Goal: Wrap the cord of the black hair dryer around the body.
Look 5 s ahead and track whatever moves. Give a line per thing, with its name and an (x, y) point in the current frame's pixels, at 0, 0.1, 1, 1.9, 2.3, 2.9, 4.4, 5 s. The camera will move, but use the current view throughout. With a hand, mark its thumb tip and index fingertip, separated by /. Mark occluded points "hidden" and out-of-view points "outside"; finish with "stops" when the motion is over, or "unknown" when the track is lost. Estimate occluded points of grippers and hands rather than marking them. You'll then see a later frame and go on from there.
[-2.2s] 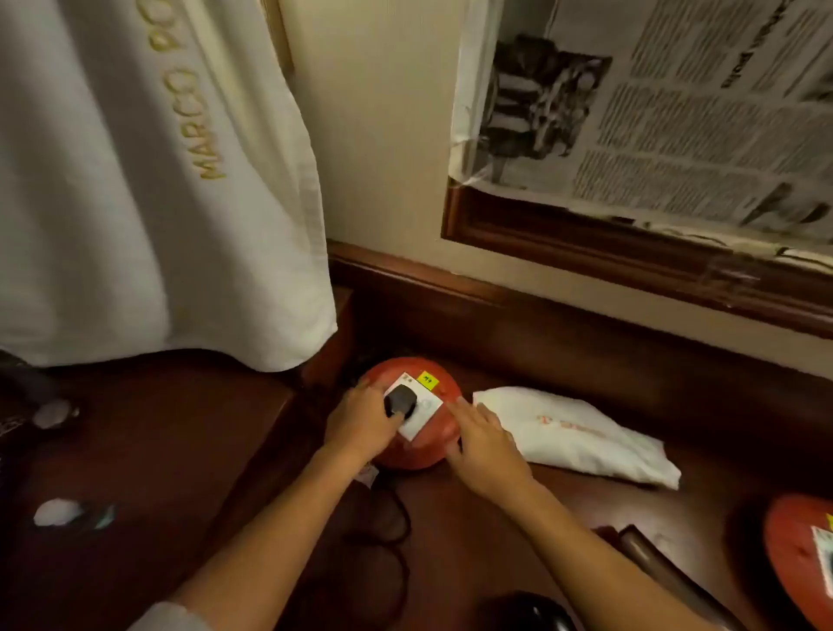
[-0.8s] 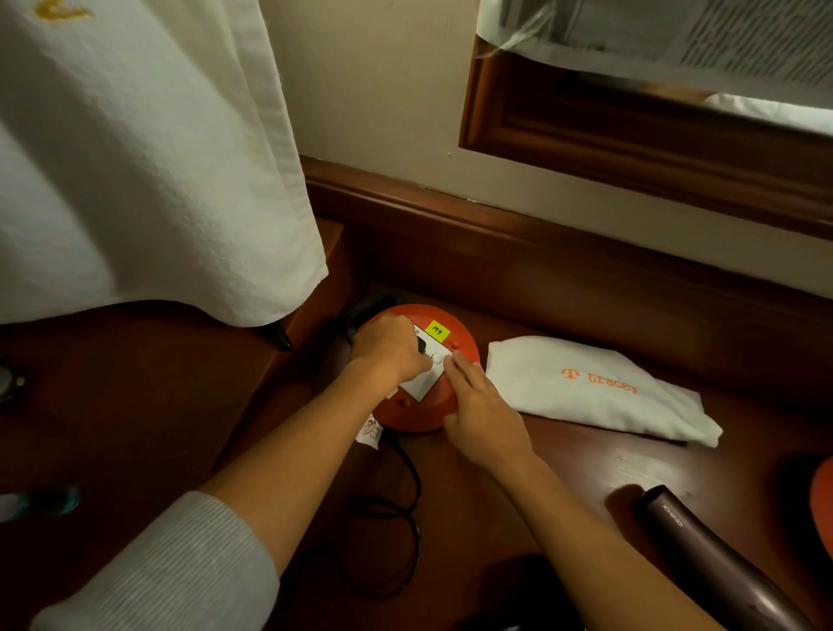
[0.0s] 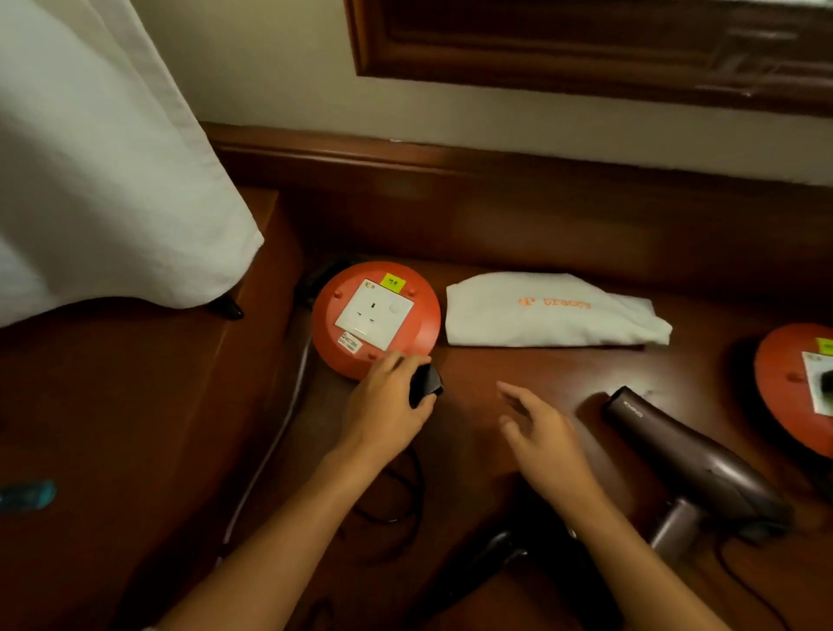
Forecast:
black hair dryer: (536, 536) (536, 536) (519, 507) outside outside outside outside outside
black power cord with plug: (406, 501) (414, 525) (429, 501) outside outside outside outside outside
left hand: (432, 390)/(428, 354) (443, 408)/(442, 370) (478, 396)/(480, 374) outside/(412, 581) outside outside outside outside
right hand: (502, 417)/(497, 379) (522, 442)/(524, 397) (511, 460)/(540, 400) (472, 557)/(470, 514) outside/(471, 608) outside outside outside

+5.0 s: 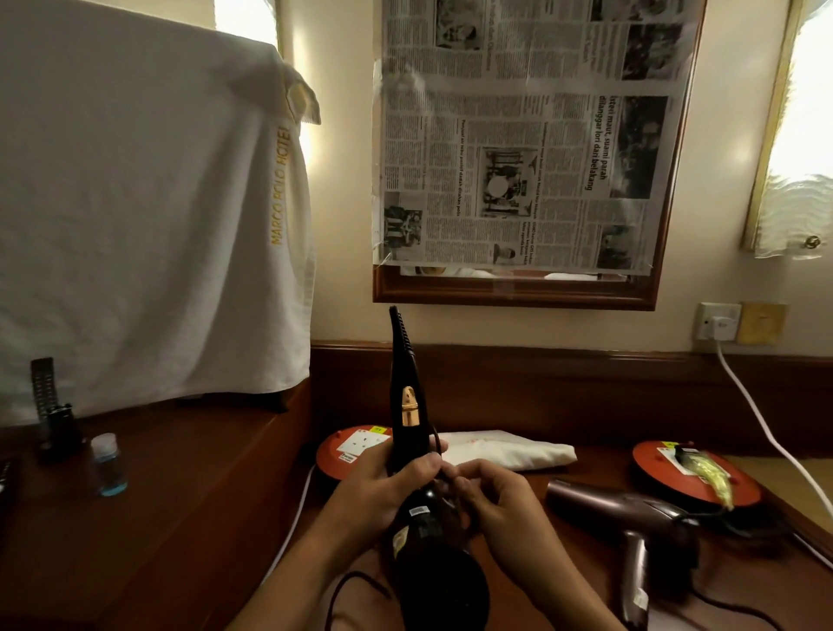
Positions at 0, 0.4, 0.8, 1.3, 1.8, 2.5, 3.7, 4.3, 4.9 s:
black hair dryer: (422, 507) (416, 523) (419, 519) (420, 513) (416, 528) (440, 541) (441, 534) (436, 558) (432, 561)
black power cord with plug: (445, 475) (466, 516) (499, 567) (437, 493) (518, 598) outside outside outside (526, 575)
left hand: (443, 459)/(447, 445) (445, 489)/(443, 446) (441, 482)/(440, 434) (426, 445)/(417, 429) (430, 456)/(421, 444) (481, 502)/(481, 472) (448, 536)/(443, 497) (452, 581)/(438, 518) (437, 613)/(428, 528)
right hand: (449, 475)/(439, 485) (452, 497)/(457, 530) (446, 504)/(452, 548) (422, 469)/(423, 498) (441, 507)/(461, 563) (463, 393)/(454, 430) (468, 620)/(481, 598) (475, 514)/(460, 517) (455, 446)/(446, 442)

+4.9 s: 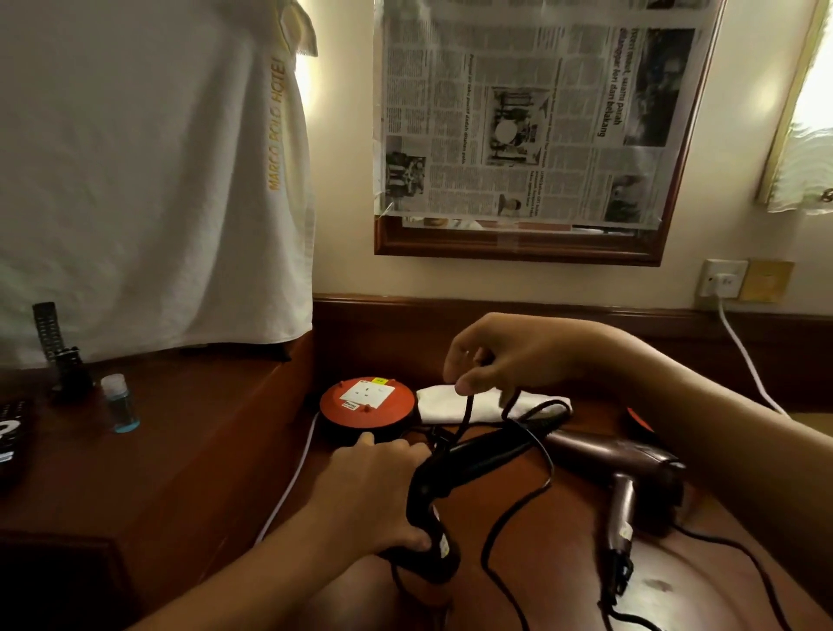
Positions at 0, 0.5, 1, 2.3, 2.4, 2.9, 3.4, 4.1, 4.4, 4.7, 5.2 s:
black hair dryer: (432, 492) (416, 465) (399, 472) (382, 413) (378, 413) (375, 386) (435, 454) (443, 462) (402, 399) (386, 388) (373, 383)
black power cord with plug: (521, 501) (535, 516) (530, 533) (483, 560) (487, 563) (491, 582) (512, 519) (522, 509) (510, 538) (494, 565) (525, 526)
left hand: (436, 535)/(428, 463) (411, 502)/(412, 432) (356, 542)/(385, 454) (398, 442)/(379, 386) (392, 445)/(371, 395) (363, 424)/(354, 368) (406, 440)/(426, 403) (431, 521)/(439, 419) (416, 442)/(396, 362) (401, 420)/(372, 360) (361, 426)/(347, 369)
right hand: (456, 386)/(447, 382) (506, 370)/(504, 379) (521, 404)/(558, 381) (443, 442)/(455, 451) (430, 442)/(445, 450) (436, 423)/(409, 420) (473, 367)/(482, 376) (471, 387)/(472, 389) (445, 418)/(454, 435) (425, 429)/(437, 436) (437, 428)/(425, 443)

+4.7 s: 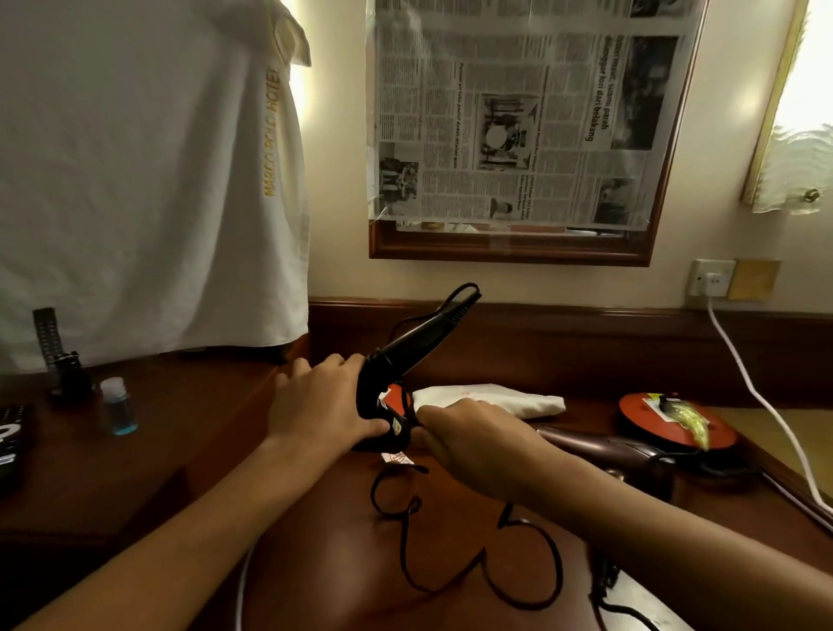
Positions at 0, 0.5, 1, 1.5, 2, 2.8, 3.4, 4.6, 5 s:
black hair dryer: (380, 388) (367, 383) (405, 431) (426, 462) (402, 400) (380, 377) (423, 449) (379, 385) (365, 381)
black power cord with plug: (484, 557) (512, 517) (508, 508) (524, 507) (524, 527) (532, 529) (509, 476) (416, 515) (455, 495)
left hand: (394, 419)/(366, 360) (356, 426)/(342, 370) (388, 449)/(392, 394) (415, 504)/(435, 415) (419, 435)/(409, 369) (376, 414)/(366, 353) (411, 494)/(422, 421) (398, 408)/(365, 355) (383, 402)/(351, 347)
right hand: (417, 426)/(429, 434) (427, 424)/(416, 439) (458, 317)/(446, 324) (453, 378)/(462, 392) (440, 408)/(459, 431) (456, 386)/(438, 397) (449, 371)/(478, 374) (412, 423)/(408, 431) (415, 424)/(404, 419)

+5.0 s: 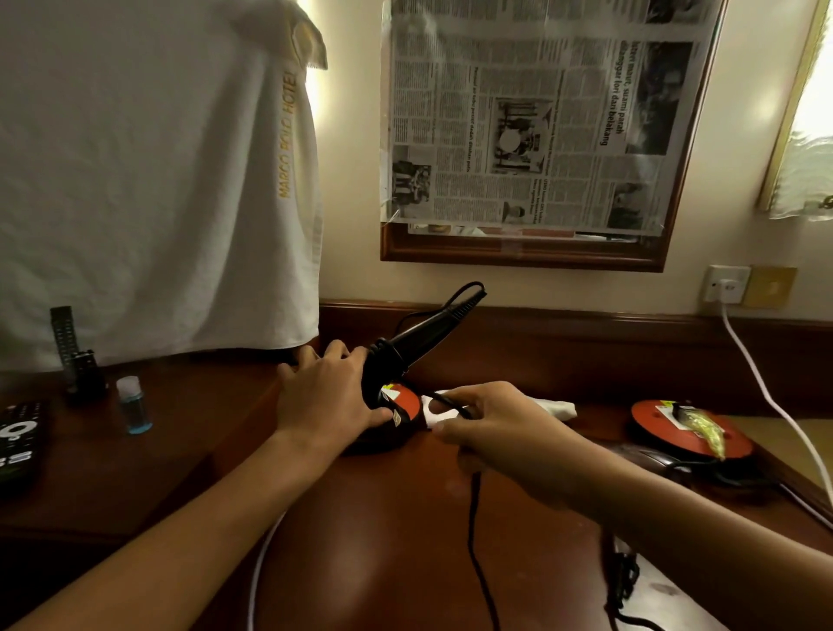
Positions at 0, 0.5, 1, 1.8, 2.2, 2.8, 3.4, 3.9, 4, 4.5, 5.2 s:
black hair dryer: (380, 384) (420, 418) (435, 445) (412, 461) (420, 471) (407, 420) (391, 408) (416, 455) (427, 470) (407, 487) (451, 509)
black power cord with plug: (474, 501) (519, 452) (550, 486) (588, 482) (557, 489) (516, 488) (535, 524) (562, 493) (571, 495) (582, 492) (563, 512)
left hand: (397, 405)/(365, 349) (423, 448)/(421, 377) (411, 462)/(433, 406) (368, 488)/(404, 437) (415, 518)/(435, 429) (419, 399)/(412, 390) (407, 389)/(383, 377) (430, 472)/(420, 427) (427, 500)/(424, 448) (415, 495)/(418, 442) (460, 524)/(471, 483)
right hand: (433, 428)/(422, 422) (449, 360)/(448, 372) (464, 406)/(481, 415) (469, 421)/(522, 387) (446, 398)/(516, 373) (441, 400)/(452, 421) (461, 421)/(450, 432) (476, 349)/(469, 368) (477, 353)/(480, 360) (479, 393)/(540, 381) (469, 395)/(513, 408)

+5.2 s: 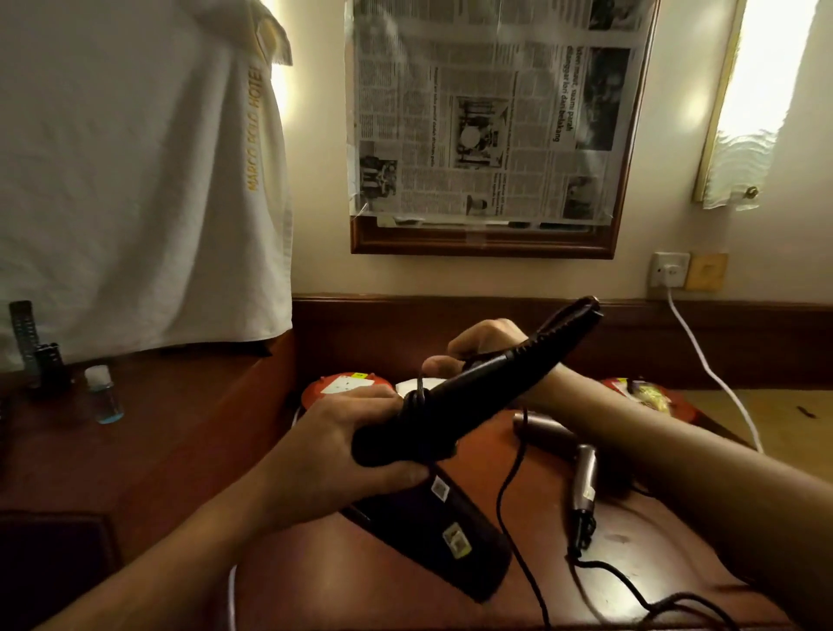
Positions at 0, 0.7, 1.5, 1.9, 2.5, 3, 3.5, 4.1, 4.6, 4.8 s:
black hair dryer: (416, 455) (367, 394) (419, 448) (409, 453) (385, 428) (410, 462) (371, 358) (348, 367) (424, 429) (424, 432)
black power cord with plug: (518, 458) (437, 444) (457, 393) (463, 415) (444, 388) (453, 410) (539, 469) (427, 356) (473, 383) (489, 380)
left hand: (425, 468)/(434, 432) (382, 382)/(368, 380) (434, 464)/(416, 424) (408, 471)/(419, 416) (375, 442)/(388, 382) (414, 479)/(424, 415) (394, 341)/(383, 312) (366, 356)/(343, 333) (438, 436)/(422, 396) (439, 447)/(424, 404)
right hand: (434, 362)/(472, 368) (435, 447)/(414, 467) (456, 322)/(453, 339) (464, 363)/(519, 355) (469, 323)/(541, 327) (445, 340)/(519, 327) (430, 327)/(462, 375) (431, 366)/(418, 390) (472, 320)/(478, 331) (483, 330)/(494, 324)

